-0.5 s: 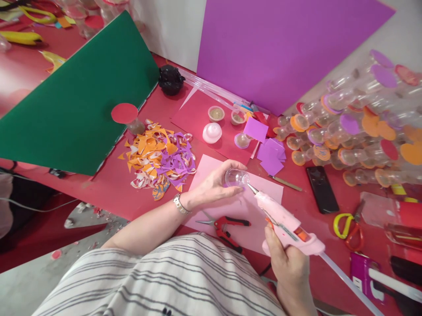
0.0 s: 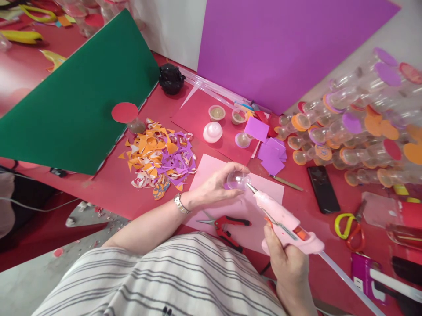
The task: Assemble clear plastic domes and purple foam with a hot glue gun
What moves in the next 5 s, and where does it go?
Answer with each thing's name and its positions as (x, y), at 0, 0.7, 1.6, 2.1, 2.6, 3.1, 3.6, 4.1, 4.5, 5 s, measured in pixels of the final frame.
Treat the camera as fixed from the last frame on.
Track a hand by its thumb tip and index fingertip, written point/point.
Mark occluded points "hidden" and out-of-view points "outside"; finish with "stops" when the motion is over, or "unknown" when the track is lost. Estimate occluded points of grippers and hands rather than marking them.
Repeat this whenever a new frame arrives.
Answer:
pink hot glue gun: (286, 223) (287, 224) (289, 220) (292, 213) (306, 214) (294, 212) (292, 211) (288, 202) stops
clear plastic dome piece with purple foam: (236, 181) (237, 178) (238, 183) (240, 183) (236, 176) (238, 177) (237, 176) (239, 177) (247, 188) (250, 186)
left hand: (245, 194)/(247, 175) (246, 192)/(245, 171) (246, 197)/(248, 176) (249, 197)/(248, 175) (245, 184)/(239, 165) (246, 187)/(241, 166) (247, 186)/(237, 165) (245, 187)/(236, 160) (242, 193)/(259, 177) (239, 190)/(257, 169)
right hand: (263, 231)/(263, 241) (263, 229)/(263, 238) (268, 228)/(267, 230) (281, 219)/(274, 223) (295, 219)/(286, 221) (292, 212)/(282, 208) (303, 226)/(297, 220) (303, 234)/(302, 227) (264, 213)/(283, 196) (239, 191)/(259, 173)

